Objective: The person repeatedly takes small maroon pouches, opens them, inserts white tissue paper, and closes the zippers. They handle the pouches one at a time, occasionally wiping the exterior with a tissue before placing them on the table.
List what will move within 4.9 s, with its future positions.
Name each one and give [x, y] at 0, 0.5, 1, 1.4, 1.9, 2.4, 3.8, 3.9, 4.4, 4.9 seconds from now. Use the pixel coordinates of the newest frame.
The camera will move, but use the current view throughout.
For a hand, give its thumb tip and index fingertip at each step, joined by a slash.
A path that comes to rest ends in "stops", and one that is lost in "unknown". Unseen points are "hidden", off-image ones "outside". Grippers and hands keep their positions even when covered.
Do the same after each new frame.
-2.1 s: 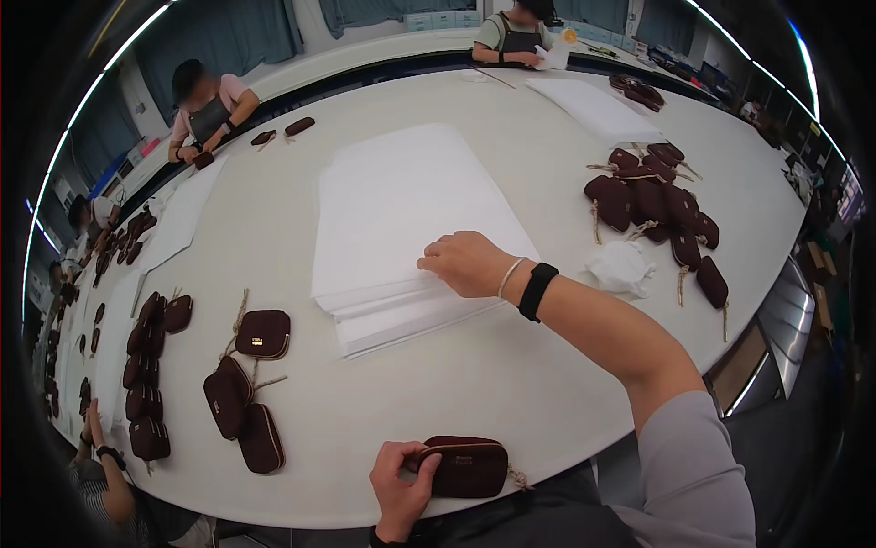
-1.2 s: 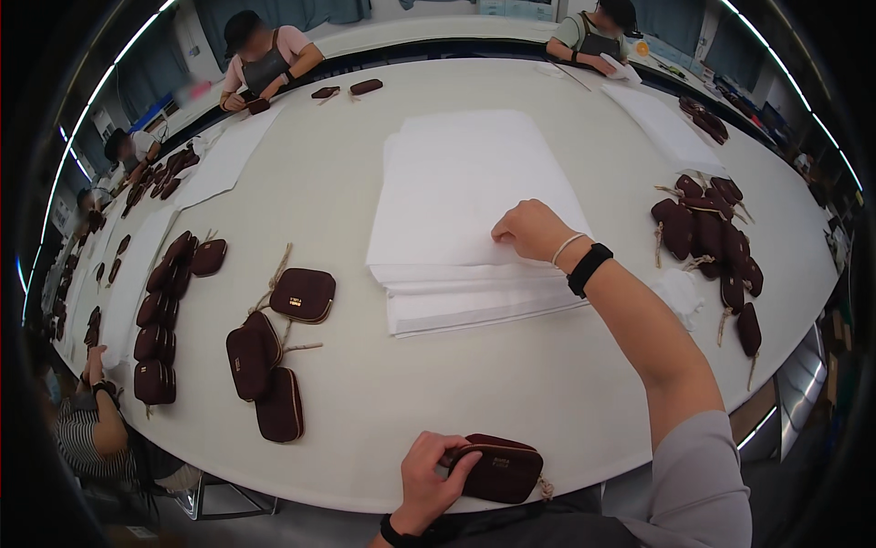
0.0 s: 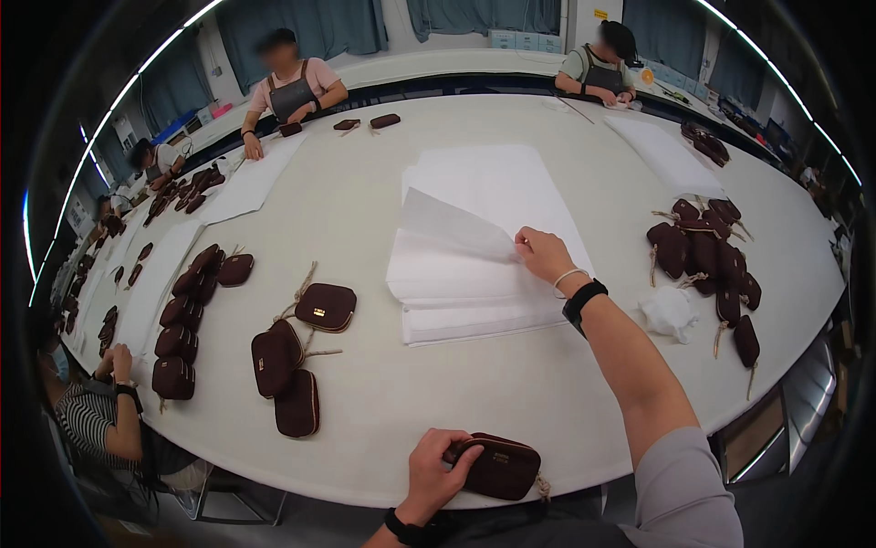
maroon zip pouch: [495, 466] [493, 460] [500, 460] [499, 468] [499, 468] [499, 475] [490, 507] [488, 502] [484, 513] [492, 504]
white tissue paper sheet: [486, 212] [487, 279] [581, 328] [575, 362] [553, 340] [555, 345] [498, 404] [492, 400] stops
left hand: [479, 446]/[467, 440] [472, 438]/[462, 434] [485, 439]/[469, 430] [491, 420]/[515, 393] [488, 411]/[499, 396] [484, 483]/[482, 447] [487, 505]/[486, 487] [486, 504]/[482, 488] [491, 513]/[475, 495] [492, 514]/[477, 494]
right hand: [518, 244]/[520, 245] [503, 371]/[495, 336] [559, 403]/[554, 390] [530, 419]/[521, 407] [520, 437]/[502, 394] [563, 407]/[523, 381] [514, 499]/[517, 504] [515, 484]/[508, 485] [510, 501]/[516, 500] [506, 497]/[501, 501]

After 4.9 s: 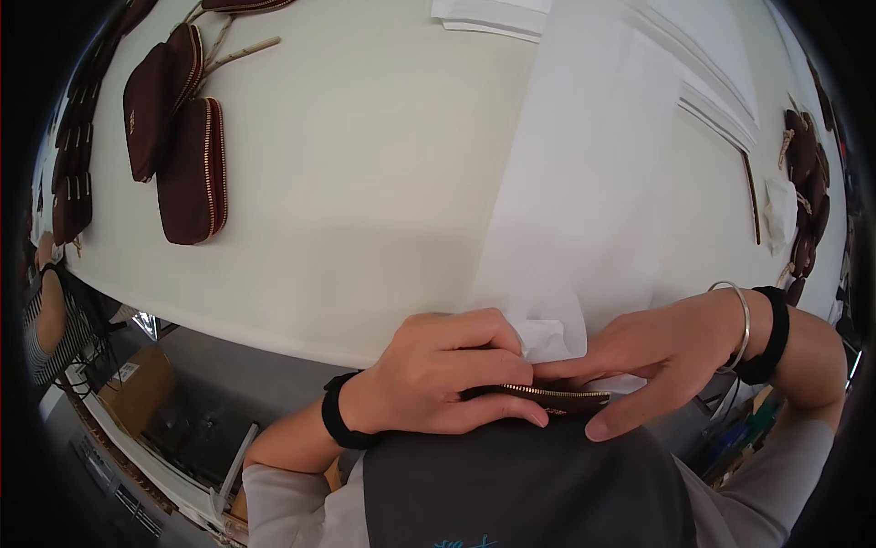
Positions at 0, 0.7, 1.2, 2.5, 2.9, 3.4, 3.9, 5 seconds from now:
maroon zip pouch: [537, 399] [526, 382] [534, 431] [557, 383] [570, 370] [560, 356] [617, 309] [619, 361]
white tissue paper sheet: [582, 205] [608, 221] [662, 295] [689, 303] [717, 306] [687, 361] [700, 396] [575, 446]
left hand: [535, 423]/[522, 382] [527, 406]/[522, 384] [516, 447]/[511, 435] [539, 382]/[556, 290] [574, 395]/[587, 320] [590, 404]/[570, 185] [567, 330]/[583, 192] [608, 460]/[653, 269]
right hand: [586, 437]/[557, 407] [536, 406]/[541, 393] [547, 451]/[539, 435] [567, 418]/[541, 406] [587, 424]/[551, 391] [622, 333]/[540, 301] [676, 326]/[629, 253] [692, 324]/[604, 261]

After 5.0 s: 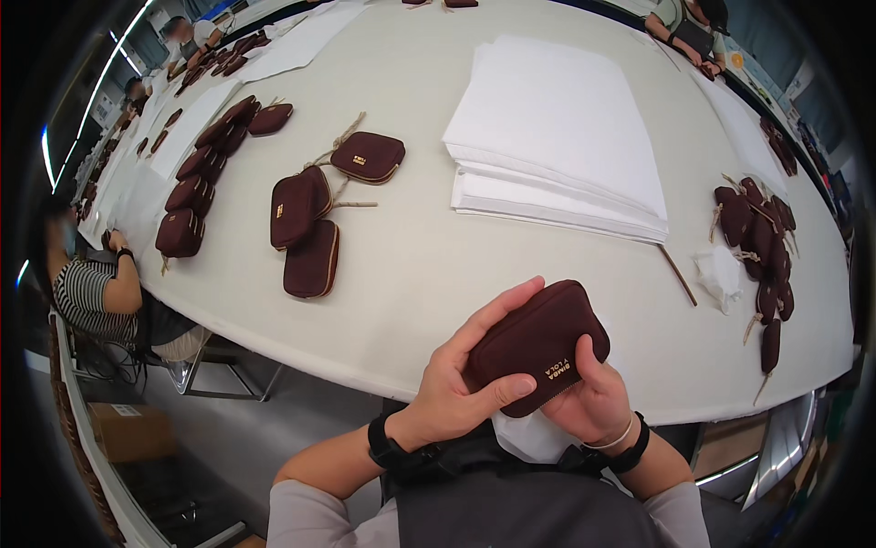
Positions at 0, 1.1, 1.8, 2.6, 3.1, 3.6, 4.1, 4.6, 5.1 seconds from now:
maroon zip pouch: [538, 347] [487, 308] [544, 335] [529, 388] [534, 426] [542, 418] [547, 426] [544, 431] [540, 431]
white tissue paper sheet: [537, 436] [573, 349] [623, 388] [588, 296] [592, 326] [599, 323] [583, 320] [570, 313] [552, 317]
left hand: [535, 387]/[521, 278] [443, 311]/[437, 249] [545, 339]/[501, 260] [509, 386]/[519, 359] [507, 419]/[506, 399] [516, 428]/[528, 401] [512, 425]/[523, 404] [504, 432]/[516, 412] [505, 437]/[513, 416]
right hand: [588, 330]/[531, 310] [513, 345]/[467, 320] [568, 368]/[513, 316] [518, 395]/[515, 379] [531, 428]/[516, 447] [562, 418]/[557, 407] [562, 399]/[555, 362] [570, 374]/[565, 360] [566, 380]/[558, 364]

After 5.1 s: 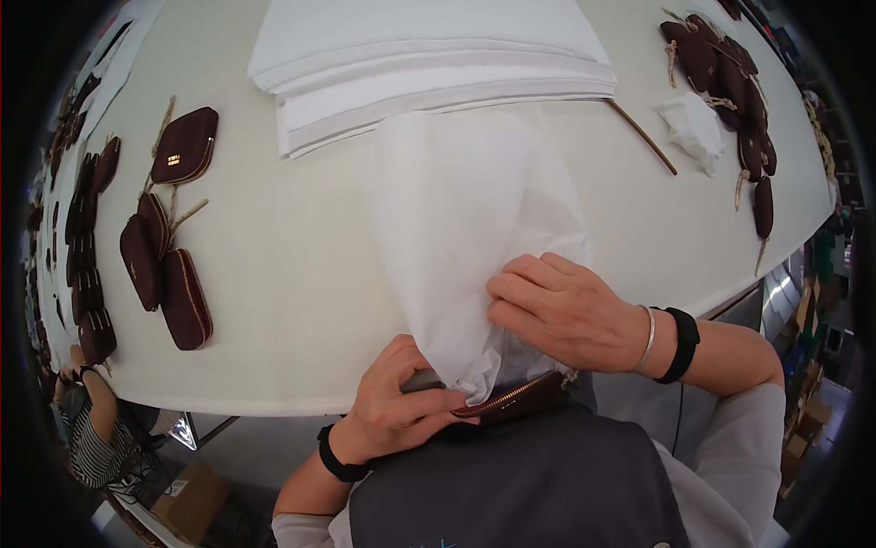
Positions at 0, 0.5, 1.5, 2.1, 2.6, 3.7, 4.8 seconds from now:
maroon zip pouch: [506, 400] [506, 401] [484, 408] [482, 430] [472, 418] [433, 378] [487, 389]
white tissue paper sheet: [475, 244] [467, 250] [481, 311] [463, 346] [455, 341] [445, 299] [461, 312]
left hand: [467, 415]/[465, 396] [473, 417]/[464, 397] [462, 398]/[457, 380] [467, 425]/[461, 414] [445, 415]/[441, 402] [387, 345]/[386, 331] [446, 373]/[438, 368]
right hand: [521, 324]/[503, 310] [525, 342]/[515, 334] [507, 424]/[527, 411] [503, 451]/[514, 434] [482, 427]/[477, 410] [507, 349]/[490, 333] [533, 386]/[533, 376]

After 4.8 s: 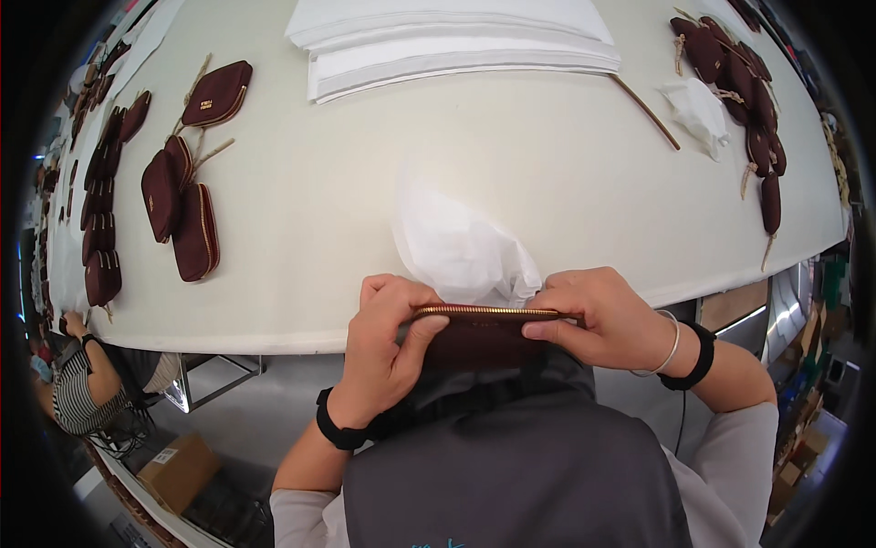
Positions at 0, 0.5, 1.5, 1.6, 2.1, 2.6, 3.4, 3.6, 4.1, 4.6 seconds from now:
maroon zip pouch: [483, 336] [490, 364] [498, 385] [493, 389] [484, 387] [452, 240] [459, 239] [459, 238] [472, 238] [468, 238]
white tissue paper sheet: [463, 253] [480, 291] [479, 354] [481, 369] hidden hidden hidden hidden hidden hidden
left hand: [443, 314]/[436, 308] [470, 374]/[472, 308] [468, 397]/[477, 377] [464, 405]/[471, 387] [439, 391]/[440, 368] [403, 202]/[409, 211] [420, 203]/[416, 195] [419, 200]/[424, 195] [439, 200]/[439, 196] [442, 202]/[442, 197]
right hand: [532, 338]/[532, 329] [541, 358]/[533, 343] [532, 402]/[506, 393] [529, 407]/[509, 398] [522, 380]/[516, 367] [500, 221]/[497, 212] [508, 223]/[494, 214] [511, 220]/[494, 208] [477, 6]/[459, 1] outside

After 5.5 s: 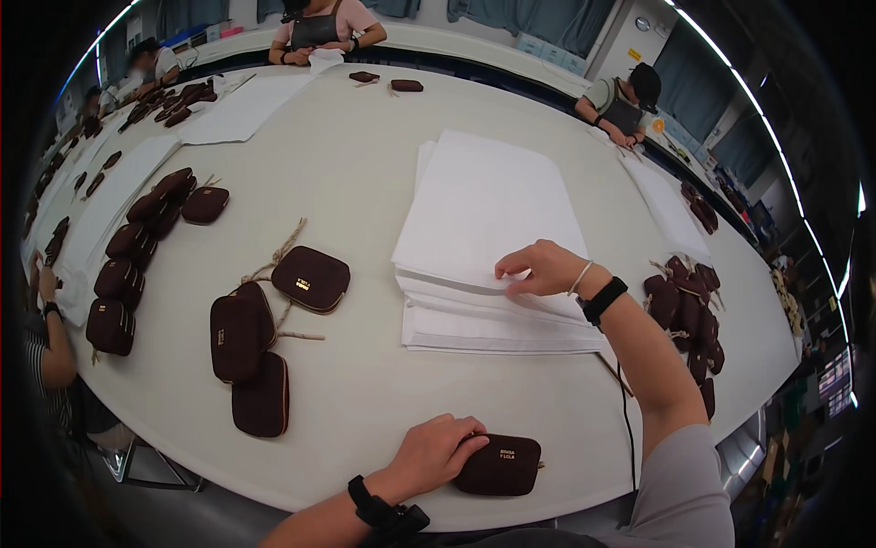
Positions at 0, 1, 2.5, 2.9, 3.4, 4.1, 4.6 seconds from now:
maroon zip pouch: [497, 464] [496, 463] [489, 545] [492, 546] [487, 542] outside outside
white tissue paper sheet: [493, 212] [493, 219] [463, 445] [492, 426] [498, 426] [486, 435] [512, 441]
left hand: [485, 441]/[481, 436] [485, 441]/[481, 435] [464, 547]/[462, 536] [477, 543]/[479, 530] [476, 541]/[475, 529] [468, 542]/[471, 534] outside/[503, 538]
right hand: [512, 293]/[505, 279] [515, 267]/[515, 270] [494, 522]/[492, 522] [503, 527]/[508, 532] [512, 544]/[488, 522] outside outside

